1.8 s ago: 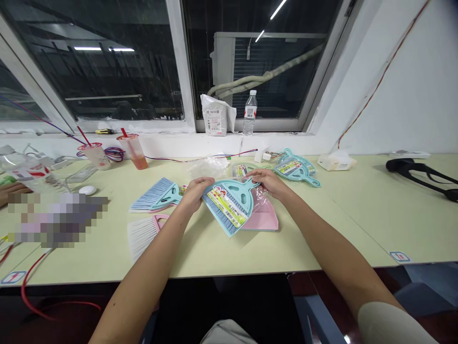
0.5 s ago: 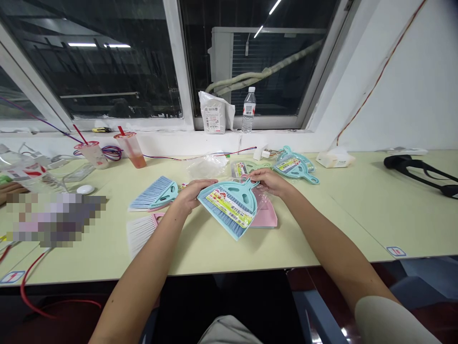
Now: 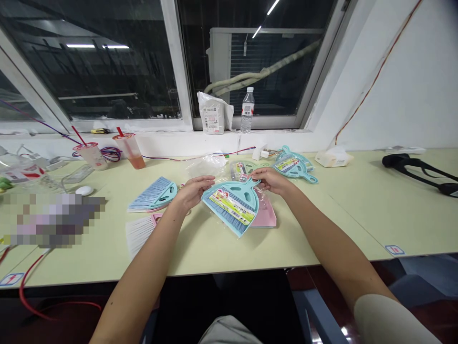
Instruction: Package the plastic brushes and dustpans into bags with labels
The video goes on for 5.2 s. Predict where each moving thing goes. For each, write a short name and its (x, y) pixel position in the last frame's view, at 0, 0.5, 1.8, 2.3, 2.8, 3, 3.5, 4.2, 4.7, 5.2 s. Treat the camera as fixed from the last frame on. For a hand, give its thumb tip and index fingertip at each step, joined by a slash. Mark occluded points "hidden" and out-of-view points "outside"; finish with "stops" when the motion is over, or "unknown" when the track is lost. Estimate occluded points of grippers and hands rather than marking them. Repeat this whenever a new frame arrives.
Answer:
bagged blue brush and dustpan set: (233, 204) (232, 178) (232, 177) (231, 177) (230, 171) (231, 170) (227, 183) (236, 204) stops
left hand: (214, 182)/(214, 178) (214, 178)/(212, 181) (217, 186)/(219, 178) (219, 185)/(218, 176) (201, 174)/(191, 171) (202, 167)/(202, 172) (205, 179)/(203, 174) (218, 182)/(216, 177) (221, 185)/(219, 180) (219, 181)/(219, 178)
right hand: (250, 179)/(251, 178) (257, 168)/(259, 167) (256, 171)/(256, 169) (255, 171)/(256, 169) (257, 174)/(260, 170) (258, 175)/(263, 173) (264, 163)/(268, 172) (249, 184)/(249, 174) (249, 182)/(249, 177) (250, 181)/(251, 179)

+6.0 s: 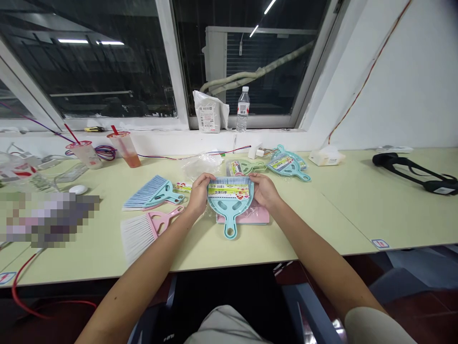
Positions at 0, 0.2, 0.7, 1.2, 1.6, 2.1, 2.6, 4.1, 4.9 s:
left hand: (211, 180)/(214, 181) (210, 180)/(211, 181) (211, 177)/(211, 179) (216, 178)/(210, 168) (219, 191)/(230, 180) (214, 184)/(221, 183) (213, 184)/(223, 184) (216, 181)/(211, 180) (212, 181)/(211, 180)

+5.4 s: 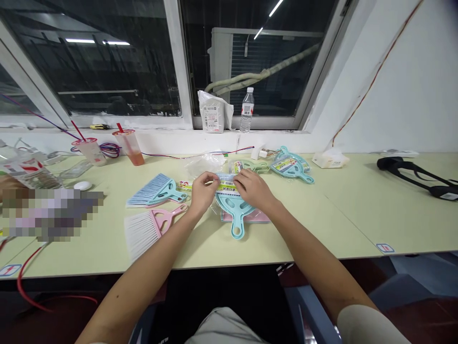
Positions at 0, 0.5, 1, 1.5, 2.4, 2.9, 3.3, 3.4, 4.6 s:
bagged blue brush and dustpan set: (234, 199) (234, 194) (224, 171) (228, 164) (272, 195) stops
pink dustpan: (253, 216) (253, 216) (253, 216) (253, 216) (237, 207) (236, 208) (234, 208) stops
pink brush with white bristles: (148, 227) (148, 227) (148, 227) (148, 227) (148, 227) (148, 227) (148, 227) (148, 227) (232, 201)
left hand: (218, 182)/(218, 180) (215, 179)/(215, 176) (203, 170)/(196, 171) (215, 172)/(205, 172) (219, 200)/(222, 186) (218, 194)/(218, 194) (201, 188)/(204, 190) (188, 204)/(187, 205) (233, 177)/(228, 184)
right hand: (236, 181)/(232, 185) (255, 173)/(254, 177) (248, 174)/(258, 177) (251, 178)/(250, 172) (289, 195)/(281, 190) (250, 185)/(248, 179) (243, 188)/(242, 195) (243, 186)/(241, 193) (235, 190)/(235, 189)

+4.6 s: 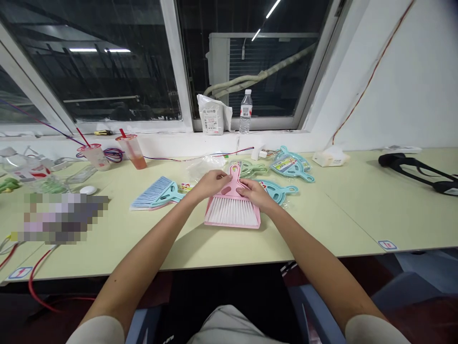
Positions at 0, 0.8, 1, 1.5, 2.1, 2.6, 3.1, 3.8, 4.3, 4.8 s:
pink dustpan: (233, 210) (232, 217) (232, 217) (237, 196) (238, 194) (237, 196) (238, 196) (237, 196) (236, 189) (239, 189)
pink brush with white bristles: (233, 202) (231, 209) (231, 209) (237, 193) (239, 192) (237, 193) (238, 193) (237, 193) (237, 188) (240, 185)
yellow printed label: (186, 187) (186, 187) (186, 187) (186, 187) (204, 191) (204, 192) (194, 189) (189, 188) (203, 187) (229, 185)
left hand: (234, 178)/(229, 184) (229, 190)/(225, 196) (230, 191)/(224, 196) (201, 180)/(202, 183) (206, 194)/(203, 194) (207, 194)/(202, 196) (209, 196)/(204, 198) (212, 195)/(208, 193) (205, 178)/(209, 175) (235, 201)/(239, 201)
right hand: (236, 190)/(236, 189) (233, 193)/(241, 199) (233, 195)/(241, 200) (246, 181)/(250, 182) (250, 180)/(254, 180) (248, 181)/(252, 182) (249, 182)/(253, 182) (248, 181)/(252, 182) (249, 181)/(251, 178) (247, 182)/(250, 178)

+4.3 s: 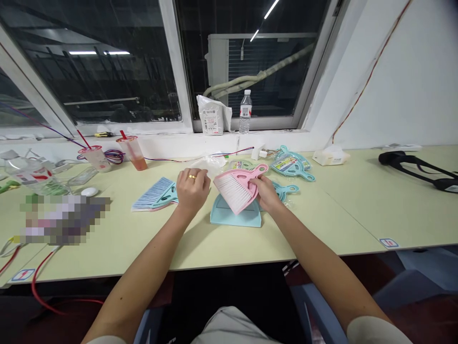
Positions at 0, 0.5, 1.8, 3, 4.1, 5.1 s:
pink dustpan: (237, 189) (239, 189) (236, 187) (190, 168) (191, 168) (197, 173)
pink brush with white bristles: (238, 187) (241, 185) (237, 184) (191, 166) (192, 166) (198, 171)
yellow printed label: (207, 186) (230, 184) (229, 186) (182, 167) (183, 168) (190, 173)
clear plastic bag: hidden hidden hidden (208, 175) hidden (232, 166)
left hand: (205, 178)/(209, 175) (236, 200)/(240, 200) (212, 180)/(211, 177) (175, 168)/(177, 166) (177, 168)/(176, 169) (182, 171)/(182, 172)
right hand: (249, 180)/(252, 178) (247, 181)/(251, 177) (247, 182)/(247, 178) (206, 171)/(211, 165) unknown

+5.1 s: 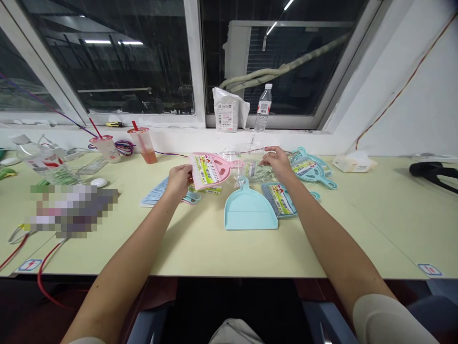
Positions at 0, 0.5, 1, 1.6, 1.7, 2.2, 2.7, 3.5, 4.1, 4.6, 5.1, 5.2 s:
pink dustpan: (210, 171) (212, 172) (217, 173) (223, 175) (224, 175) (227, 177) (228, 177) (233, 162) (224, 166) (232, 189) (234, 187) (234, 185)
pink brush with white bristles: (211, 169) (214, 170) (219, 171) (225, 173) (226, 173) (229, 175) (229, 175) (235, 160) (225, 165) (232, 190) (235, 188) (235, 186)
yellow printed label: (205, 171) (207, 171) (212, 172) (217, 175) (218, 175) (221, 177) (223, 177) (230, 160) (216, 164) (227, 182) (230, 180) (233, 178)
clear plastic bag: (247, 166) (247, 167) (245, 168) (243, 174) (243, 174) (239, 177) (233, 177) (230, 161) (221, 165) (229, 188) (232, 186) (232, 184)
left hand: (195, 168)/(194, 168) (197, 168)/(197, 169) (203, 170)/(202, 172) (207, 172)/(207, 173) (207, 172)/(207, 173) (211, 171)/(213, 171) (209, 173)/(208, 172) (198, 159)/(203, 158) (206, 165)/(206, 167) (214, 177)/(210, 174) (213, 172)/(215, 173) (213, 172)/(215, 175)
right hand: (264, 159)/(267, 151) (265, 158)/(268, 150) (265, 159)/(263, 154) (251, 159)/(246, 162) (249, 163)/(245, 164) (249, 163)/(245, 165) (254, 158)/(260, 168) (258, 158)/(261, 168) (246, 163)/(249, 168) (247, 171)/(247, 164) (247, 175)/(249, 172) (249, 173)/(252, 171)

